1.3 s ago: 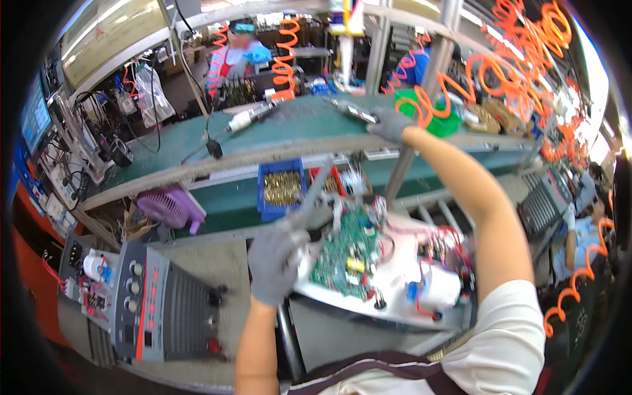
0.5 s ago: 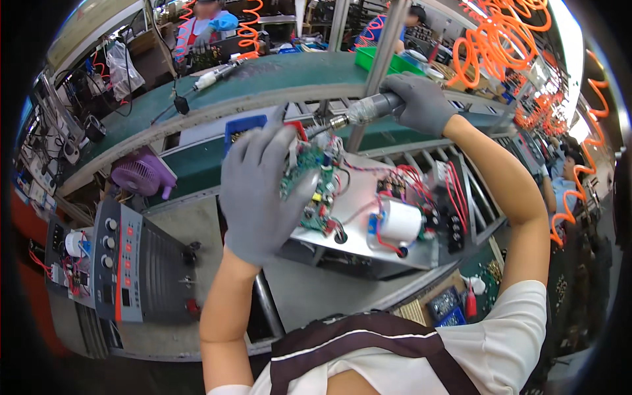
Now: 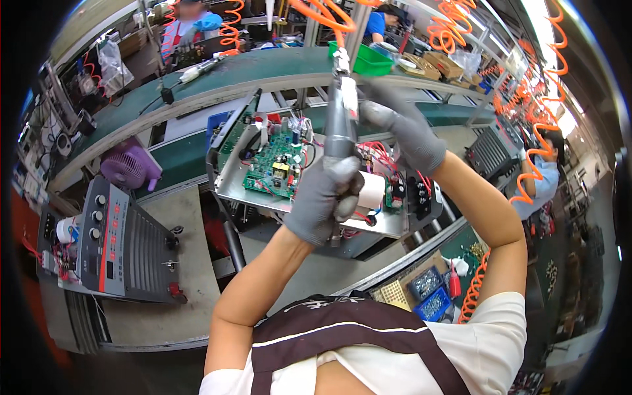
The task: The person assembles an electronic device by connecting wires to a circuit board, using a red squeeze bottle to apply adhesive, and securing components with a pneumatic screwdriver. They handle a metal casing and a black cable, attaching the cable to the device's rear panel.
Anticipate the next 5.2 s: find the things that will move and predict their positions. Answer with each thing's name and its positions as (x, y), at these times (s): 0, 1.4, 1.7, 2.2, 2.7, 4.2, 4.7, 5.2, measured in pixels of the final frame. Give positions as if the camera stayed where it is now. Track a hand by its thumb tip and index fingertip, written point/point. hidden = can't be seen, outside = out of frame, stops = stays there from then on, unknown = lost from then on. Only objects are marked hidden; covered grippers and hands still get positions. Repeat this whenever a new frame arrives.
open grey welding machine with circuit board: (316, 183) (324, 190) (321, 191) (321, 190) (320, 189) (321, 194) stops
black and silver pneumatic screwdriver: (342, 133) (344, 144) (346, 151) (344, 154) (341, 151) (355, 163) (355, 170) (361, 174)
left hand: (353, 161)/(358, 160) (214, 136)/(210, 124) (211, 135)/(209, 123) (210, 136)/(210, 123) (217, 131)/(212, 123) (211, 134)/(209, 121) stops
right hand: (369, 104)/(354, 86) (334, 147)/(334, 155) (332, 157)/(334, 164) (337, 160)/(330, 167) (330, 136)/(328, 166) (333, 153)/(334, 174) (327, 151)/(330, 175) (332, 164)/(339, 185)

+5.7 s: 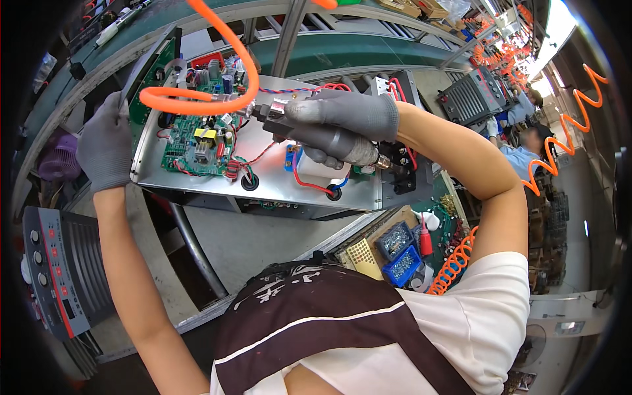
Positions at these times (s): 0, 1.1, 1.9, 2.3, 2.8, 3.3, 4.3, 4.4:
open grey welding machine with circuit board: (269, 148) (256, 125) (238, 94) (253, 129) (251, 145) (248, 151) (258, 165) (255, 164)
black and silver pneumatic screwdriver: (326, 136) outside outside outside stops
left hand: (121, 104)/(118, 91) (133, 122)/(134, 100) (129, 132)/(124, 112) (118, 127)/(115, 112) (126, 105)/(126, 97) (130, 97)/(126, 100) stops
right hand: (288, 106)/(289, 138) outside outside (330, 45)/(327, 34) (420, 166)/(416, 147) (417, 164)/(420, 152) (406, 149)/(391, 125) (401, 144)/(388, 118)

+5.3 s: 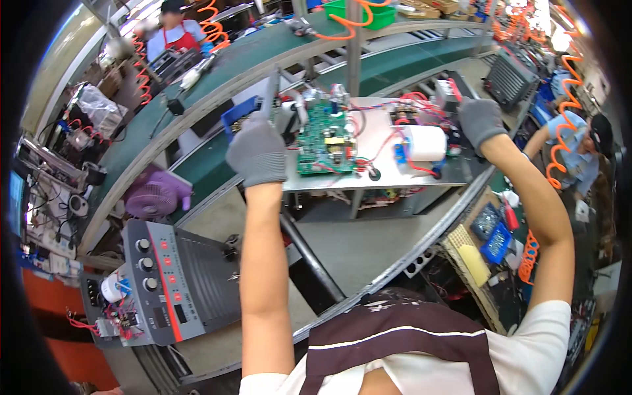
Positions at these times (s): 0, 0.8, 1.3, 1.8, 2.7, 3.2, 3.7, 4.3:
open grey welding machine with circuit board: (370, 153) (366, 154) (369, 158) (369, 170) (359, 146) (382, 136) (382, 144) (382, 157)
left hand: (265, 121)/(259, 126) (280, 202)/(269, 187) (285, 209)/(282, 205) (318, 258)/(306, 250) (350, 277)/(340, 269) (357, 258)/(352, 250) (341, 250)/(337, 243) (345, 243)/(339, 234)
right hand: (466, 109)/(469, 110) (454, 111)/(464, 109) (450, 98)/(452, 97) (447, 89)/(444, 88) (451, 72)/(449, 67) (463, 69)/(461, 66) (462, 71)/(461, 66) unknown

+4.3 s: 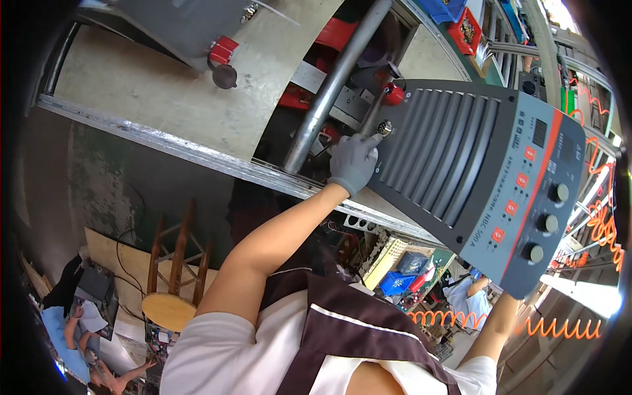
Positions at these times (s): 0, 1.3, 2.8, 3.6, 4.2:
open grey welding machine with circuit board: (479, 173) (445, 170) (466, 168) (482, 219) (482, 219)
slim silver pneumatic screwdriver with green end: hidden hidden hidden (357, 360) (308, 272)
left hand: (372, 151)/(379, 137) (358, 144)/(362, 132) (380, 98)/(377, 93) (375, 269)/(366, 264) (344, 252)/(329, 239)

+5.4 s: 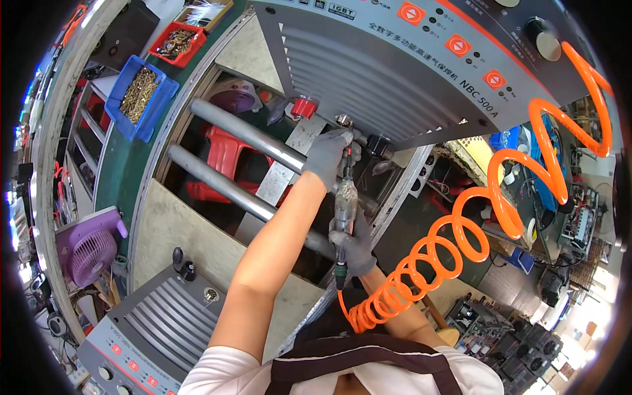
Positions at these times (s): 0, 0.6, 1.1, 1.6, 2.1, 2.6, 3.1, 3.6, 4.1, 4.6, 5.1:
open grey welding machine with circuit board: (405, 64) (405, 64) (411, 57) (420, 54) (427, 51) (425, 48) (400, 48) (329, 27) (377, 52) stops
slim silver pneumatic screwdriver with green end: (345, 212) (334, 209) (334, 200) (338, 193) (339, 192) (346, 223) (470, 256) (511, 260) (555, 191) (544, 173) (557, 172)
left hand: (351, 134)/(357, 135) (352, 132)/(353, 132) (302, 51)/(300, 35) (318, 30)/(312, 34) (323, 30)/(314, 36) (320, 31)/(311, 34) (299, 43)/(295, 40) (248, 70)/(254, 63) (207, 176)/(188, 163) (520, 166)/(561, 140) (409, 331)/(467, 289)
right hand: (333, 236)/(340, 209) (320, 229)/(329, 205) (320, 216)/(328, 197) (324, 200)/(330, 186) (323, 196)/(332, 185) (331, 236)/(345, 218) (470, 252)/(469, 248) (524, 248)/(520, 250) (557, 178)/(554, 183) (544, 165)/(546, 169) (548, 178)/(551, 171)

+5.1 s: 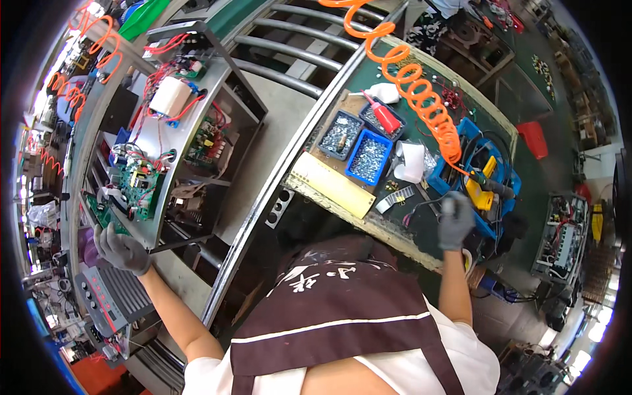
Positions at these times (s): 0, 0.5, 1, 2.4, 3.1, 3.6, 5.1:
red squeeze bottle: (385, 118) (385, 118) (391, 117) (123, 260) (131, 258) (127, 258) (141, 196)
left hand: (113, 234)/(109, 222) (112, 240)/(101, 233) (113, 243)/(99, 238) (113, 255)/(108, 234) (113, 255)/(107, 233) (113, 250)/(107, 233) (121, 238)/(111, 233)
right hand: (446, 201)/(453, 191) (396, 126)/(408, 112) (401, 122)/(410, 114) (164, 255)/(143, 246) (165, 256)/(146, 244) (171, 249)/(159, 232) (234, 159)/(223, 153)

